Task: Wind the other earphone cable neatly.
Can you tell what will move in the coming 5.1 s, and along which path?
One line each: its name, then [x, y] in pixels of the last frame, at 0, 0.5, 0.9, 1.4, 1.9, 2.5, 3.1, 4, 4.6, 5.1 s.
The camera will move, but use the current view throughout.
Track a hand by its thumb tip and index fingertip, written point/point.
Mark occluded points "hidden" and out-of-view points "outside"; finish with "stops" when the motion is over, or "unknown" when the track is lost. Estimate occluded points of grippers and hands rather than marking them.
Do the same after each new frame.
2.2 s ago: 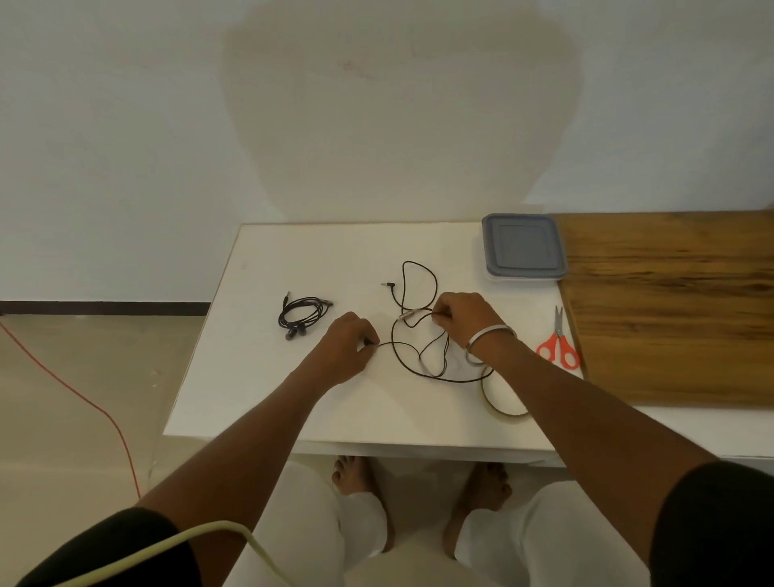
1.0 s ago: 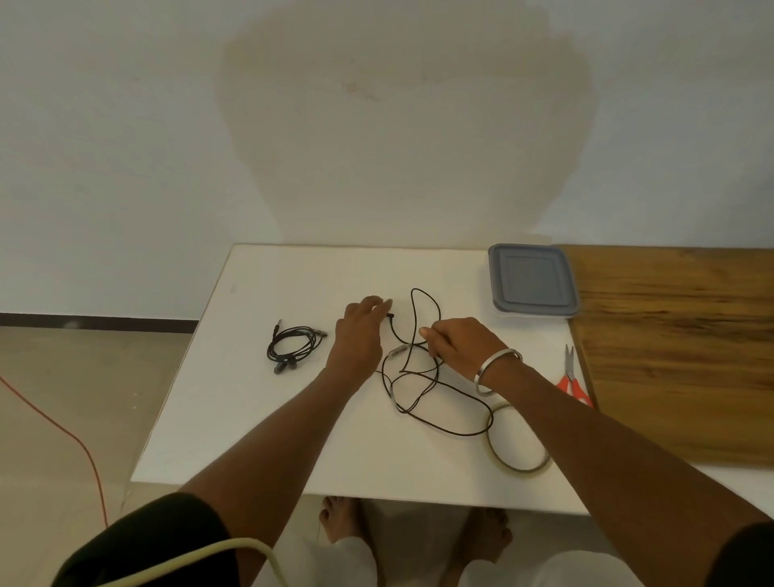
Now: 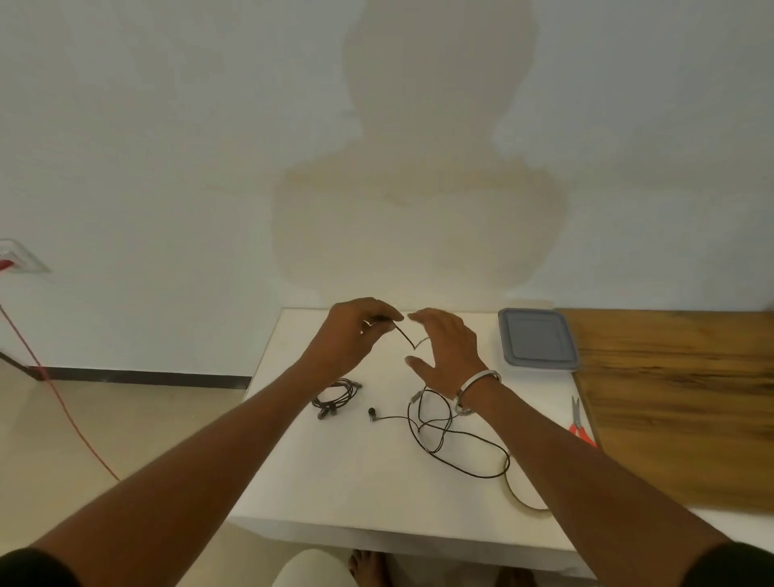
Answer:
black wired earphones: [435, 418] [427, 414] [422, 415] [420, 415] [412, 423] [410, 424] [422, 422] [429, 418] [415, 440] [414, 425]
left hand: [388, 321]/[399, 318] [351, 351]/[365, 351] [381, 345]/[395, 345] [368, 343]/[378, 337] [375, 331]/[389, 326] [344, 316]/[357, 307] [343, 349]/[362, 349] [369, 342]/[371, 372] [371, 321]/[393, 327] [374, 354]/[391, 368]
right hand: [408, 355]/[409, 321] [417, 342]/[407, 343] [419, 350]/[407, 349] [414, 350]/[394, 350] [396, 381]/[379, 384] [381, 401]/[385, 411] [393, 396]/[384, 408] [422, 343]/[412, 345] [381, 398]/[373, 411] [393, 389]/[390, 398]

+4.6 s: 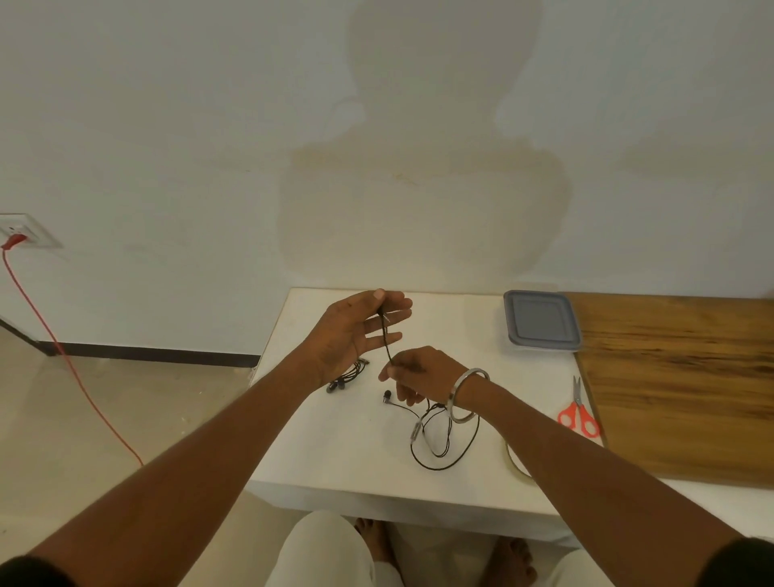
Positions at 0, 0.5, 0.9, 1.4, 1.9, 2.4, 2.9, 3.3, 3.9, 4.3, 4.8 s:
black wired earphones: [423, 409] [422, 395] [418, 397] [410, 375] [401, 368] [408, 380] [408, 374] [407, 346] [399, 360] [405, 377] [409, 346]
left hand: [384, 295]/[405, 302] [384, 328]/[400, 342] [404, 357]/[411, 371] [396, 311]/[412, 324] [391, 301]/[414, 298] [394, 345]/[411, 365] [409, 336]/[426, 346] [396, 288]/[421, 283] [402, 319]/[414, 349] [416, 374]/[423, 380] [406, 313]/[430, 320]
right hand: [390, 370]/[383, 383] [402, 361]/[399, 369] [414, 336]/[414, 341] [424, 334]/[416, 343] [397, 378]/[389, 390] [410, 356]/[407, 368] [429, 341]/[424, 350] [405, 351]/[393, 367] [406, 353]/[407, 370] [417, 348]/[421, 356] [428, 341]/[427, 358]

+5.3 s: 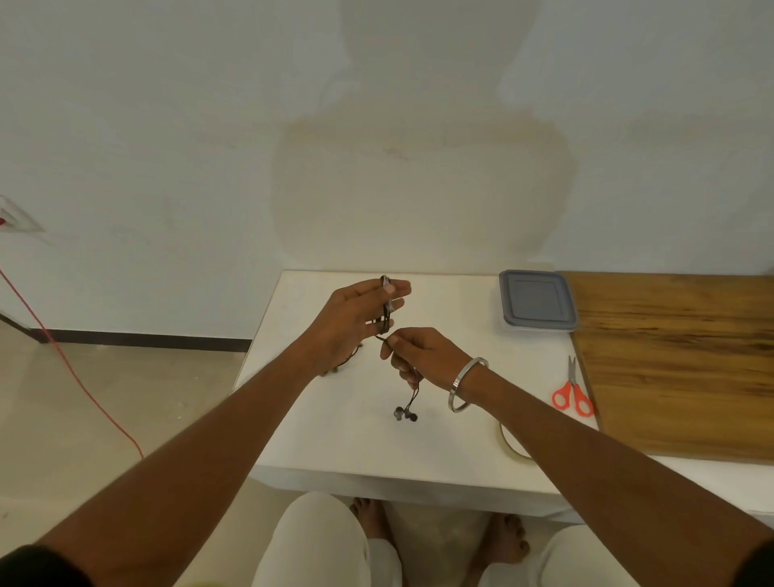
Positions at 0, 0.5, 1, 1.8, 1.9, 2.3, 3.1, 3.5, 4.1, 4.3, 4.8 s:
black wired earphones: [387, 321] [389, 328] [377, 370] [384, 337] [383, 337] [382, 340] [393, 335] [402, 335] [407, 339] [406, 338] [412, 345]
left hand: [393, 290]/[408, 287] [408, 330]/[395, 350] [398, 355]/[398, 379] [381, 312]/[374, 331] [380, 310]/[374, 330] [377, 312]/[371, 332] [382, 305]/[389, 329] [392, 307]/[401, 329] [389, 310]/[401, 328] [389, 310]/[402, 327] [390, 324]/[403, 334]
right hand: [391, 336]/[383, 359] [402, 346]/[402, 359] [415, 340]/[410, 345] [403, 339]/[390, 343] [398, 343]/[385, 347] [392, 353]/[385, 357] [406, 349]/[396, 342] [414, 351]/[411, 343] [411, 343]/[398, 337] [405, 341]/[398, 332] [429, 340]/[424, 332]

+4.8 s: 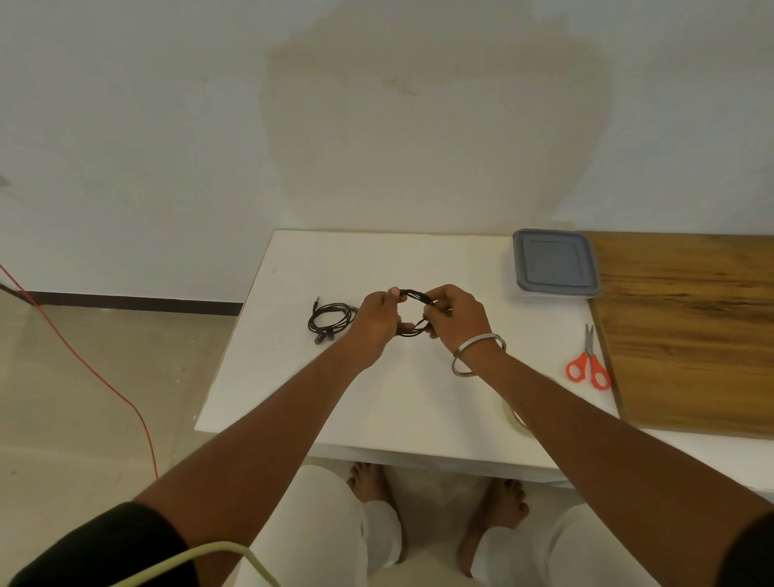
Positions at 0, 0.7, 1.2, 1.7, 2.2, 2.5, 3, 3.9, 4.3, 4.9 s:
black wired earphones: [415, 312] [424, 319] [420, 322] [421, 327] [422, 332] [422, 331] [425, 331] stops
left hand: [391, 288]/[405, 300] [404, 303]/[412, 306] [398, 313]/[410, 301] [402, 317]/[414, 322] [405, 308]/[411, 325] [403, 313]/[411, 327] [398, 326]/[410, 329] [419, 336]/[431, 336] [422, 323]/[430, 320] [428, 313]/[432, 320]
right hand: [433, 307]/[428, 298] [445, 317]/[440, 309] [441, 317]/[436, 311] [438, 323]/[431, 318] [443, 324]/[435, 320] [444, 324]/[436, 318] [445, 322]/[438, 315] stops

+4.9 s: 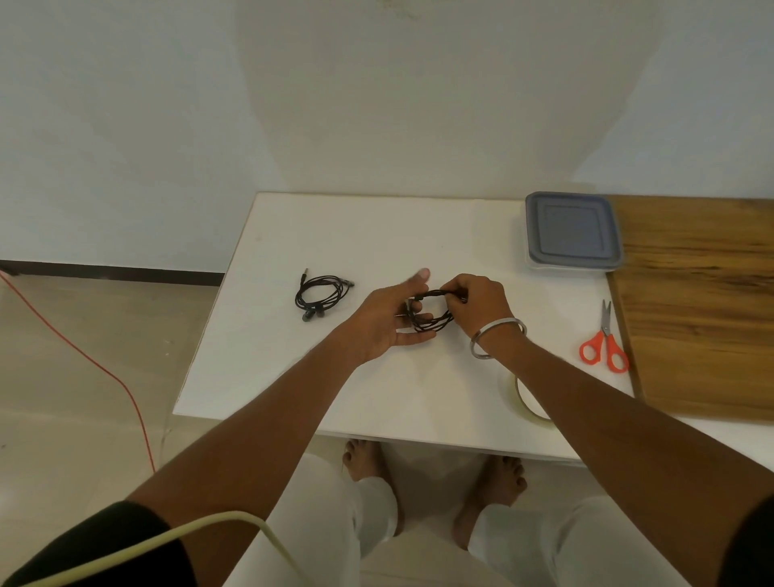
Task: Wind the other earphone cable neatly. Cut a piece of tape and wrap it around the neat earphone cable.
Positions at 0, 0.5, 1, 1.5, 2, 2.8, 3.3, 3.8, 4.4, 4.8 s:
black wired earphones: [431, 310] [430, 299] [431, 290] [431, 288] [429, 289] [445, 294] stops
roll of clear tape: [541, 391] [541, 391] [541, 391] [541, 391] [541, 391] [541, 391] [541, 391] [548, 389] [555, 384] [557, 381]
left hand: [429, 288]/[432, 295] [408, 281]/[410, 289] [409, 273]/[416, 265] [415, 281]/[426, 264] [418, 275]/[415, 244] [452, 301]/[449, 259] [506, 371]/[501, 344] [518, 374]/[510, 354] [514, 365]/[528, 335] [533, 353]/[543, 352]
right hand: [452, 293]/[444, 288] [451, 283]/[444, 280] [446, 275]/[443, 266] [443, 278]/[438, 267] [436, 274]/[437, 249] [498, 299]/[497, 265] [591, 351]/[581, 337] [562, 370]/[561, 358] [569, 359]/[563, 351] [568, 356]/[565, 347]

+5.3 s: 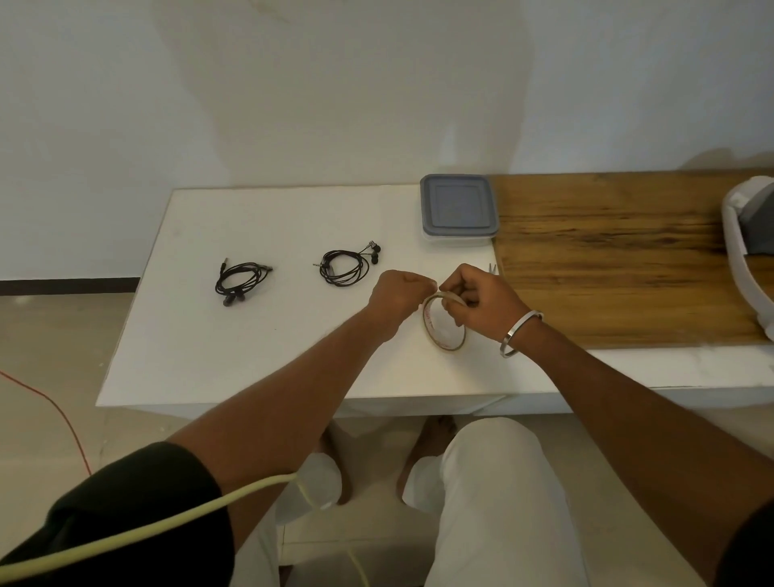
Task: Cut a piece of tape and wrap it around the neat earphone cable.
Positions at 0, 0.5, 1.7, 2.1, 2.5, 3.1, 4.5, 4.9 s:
roll of clear tape: [444, 321] [418, 321] [402, 330] [400, 330] [395, 329] [395, 326] [395, 328] [380, 338]
orange-handled scissors: [493, 270] [493, 270] [467, 296] [460, 300] [446, 293] [440, 303] [434, 292] [462, 286]
left hand: [434, 290]/[436, 290] [409, 288]/[414, 276] [394, 297]/[406, 274] [403, 299]/[409, 273] [405, 299]/[409, 270] [401, 298]/[409, 264] [404, 296]/[413, 261] [395, 303]/[399, 259]
right hand: [443, 300]/[446, 293] [407, 306]/[414, 293] [468, 296]/[492, 298] [461, 301]/[481, 315] [449, 309]/[462, 321] [448, 324]/[456, 322] [450, 301]/[463, 303] [461, 297]/[490, 310]

